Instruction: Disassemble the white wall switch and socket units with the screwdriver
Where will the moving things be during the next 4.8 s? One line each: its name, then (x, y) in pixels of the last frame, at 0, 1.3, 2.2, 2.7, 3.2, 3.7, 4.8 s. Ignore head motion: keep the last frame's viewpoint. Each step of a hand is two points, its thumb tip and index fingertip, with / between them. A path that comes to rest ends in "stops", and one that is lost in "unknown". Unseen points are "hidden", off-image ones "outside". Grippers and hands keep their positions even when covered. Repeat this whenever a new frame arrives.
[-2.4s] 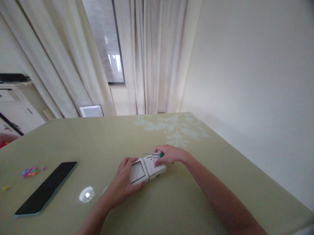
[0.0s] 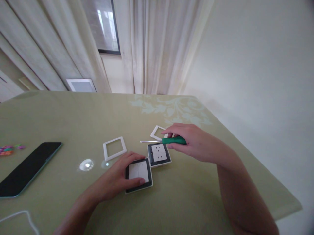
green-handled screwdriver: (166, 141) (171, 151) (168, 151) (168, 150) (167, 150) (167, 149) (163, 168)
left hand: (143, 178)/(146, 159) (143, 161)/(147, 159) (143, 161)/(147, 159) (143, 161)/(147, 159) (144, 161)/(147, 159) (144, 161)/(146, 158) (153, 178)/(147, 162)
right hand: (166, 144)/(162, 140) (160, 156)/(160, 140) (157, 157)/(158, 140) (156, 156)/(157, 142) (156, 155)/(156, 142) (156, 154)/(156, 141) (164, 170)/(170, 174)

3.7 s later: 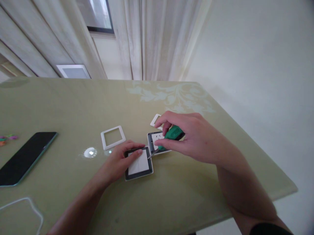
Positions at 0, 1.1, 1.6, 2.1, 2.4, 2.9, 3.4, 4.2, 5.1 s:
green-handled screwdriver: (169, 138) (164, 157) (175, 166) (175, 167) (174, 166) (175, 168) (174, 169) (167, 160) (167, 160)
white switch rocker plate: (143, 161) (141, 160) (140, 161) (142, 162) (144, 165) (110, 144) (101, 143) (89, 142) (89, 142)
white switch rocker plate: (133, 165) hidden hidden hidden hidden (135, 164) (135, 164) (134, 167) (130, 158)
left hand: (143, 150)/(146, 147) (153, 166)/(148, 150) (152, 164)/(149, 152) (154, 164)/(151, 153) (157, 166)/(155, 156) (125, 134)/(126, 128) unknown
right hand: (156, 143)/(156, 129) (165, 159)/(171, 162) (177, 171)/(172, 163) (174, 173)/(171, 163) (172, 172)/(170, 163) (176, 171)/(173, 164) (175, 174)/(172, 165) (165, 167)/(160, 160) (167, 164)/(164, 158)

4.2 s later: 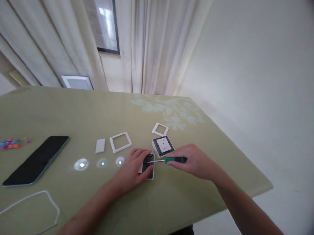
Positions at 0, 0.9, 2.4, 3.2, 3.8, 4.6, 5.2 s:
green-handled screwdriver: (168, 160) (168, 162) (175, 141) (167, 135) (168, 137) (169, 137) (162, 136)
wall switch unit: (144, 166) (145, 165) (137, 161) (138, 162) (138, 161) (140, 160) (140, 160)
white switch rocker plate: (140, 168) (138, 159) (108, 149) stops
left hand: (152, 166)/(153, 154) (144, 155)/(146, 151) (139, 159)/(142, 147) (138, 173)/(140, 151) (141, 168)/(138, 152) (142, 171)/(139, 148) (142, 166)/(142, 148)
right hand: (167, 165)/(162, 160) (168, 165)/(165, 161) (166, 138)/(170, 133) (156, 133)/(162, 131) (157, 135)/(165, 133) (159, 133)/(166, 132) (154, 134)/(159, 133)

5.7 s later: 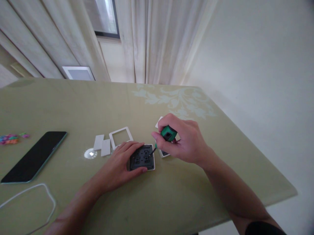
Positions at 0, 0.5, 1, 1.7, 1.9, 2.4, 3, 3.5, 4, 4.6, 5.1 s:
green-handled screwdriver: (165, 137) (164, 139) (165, 139) (164, 138) (162, 139) (161, 138) (161, 141) (159, 144) (158, 144) (159, 142) (157, 147)
right hand: (154, 135)/(159, 134) (155, 135)/(159, 135) (156, 134)/(160, 133) (158, 137)/(160, 135) (158, 143)/(156, 135) (157, 142)/(155, 135) (153, 138)/(162, 135) (153, 140)/(157, 139) (153, 147)/(150, 138) (156, 143)/(153, 134) (155, 146)/(144, 135)

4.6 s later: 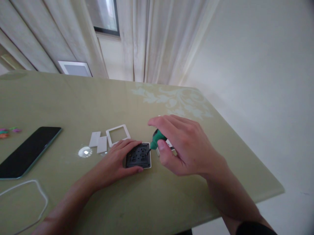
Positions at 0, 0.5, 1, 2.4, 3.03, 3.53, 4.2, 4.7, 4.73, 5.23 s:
green-handled screwdriver: (156, 139) (155, 143) (153, 138) (159, 137) (158, 136) (168, 125) (148, 136) (145, 149) (144, 151) (148, 145)
wall switch unit: (138, 156) (138, 158) (140, 159) (140, 161) (140, 161) (140, 157) (146, 162) stops
left hand: (141, 167)/(143, 144) (140, 167)/(143, 145) (143, 152)/(148, 147) (150, 150)/(147, 147) (149, 149)/(147, 145) (134, 166)/(137, 144) (142, 173)/(145, 147) (143, 171)/(147, 150) unknown
right hand: (154, 139)/(151, 131) (153, 142)/(142, 131) (154, 141)/(129, 129) (148, 137)/(135, 122) (143, 140)/(136, 118) (154, 127)/(150, 103) (144, 138)/(129, 120) (133, 153)/(136, 144) (133, 155)/(134, 147) (132, 154)/(144, 144)

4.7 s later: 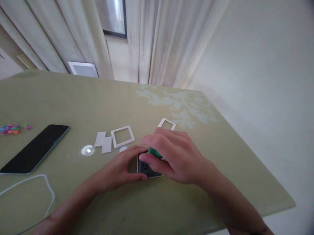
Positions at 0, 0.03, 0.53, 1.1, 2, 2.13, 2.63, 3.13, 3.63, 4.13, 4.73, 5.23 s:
green-handled screwdriver: (153, 153) (152, 156) (156, 149) (152, 159) (150, 159) (153, 148) (157, 147) (148, 165) (153, 158) (158, 146) (146, 154) (147, 153)
right hand: (140, 157)/(144, 148) (141, 159)/(142, 150) (140, 158)/(151, 147) (149, 153)/(156, 154) (146, 163)/(142, 156) (148, 151)/(149, 146) (149, 148)/(152, 145) (144, 165)/(139, 155) (154, 155)/(144, 140) (149, 152)/(145, 138) (147, 161)/(128, 144) (144, 160)/(126, 143)

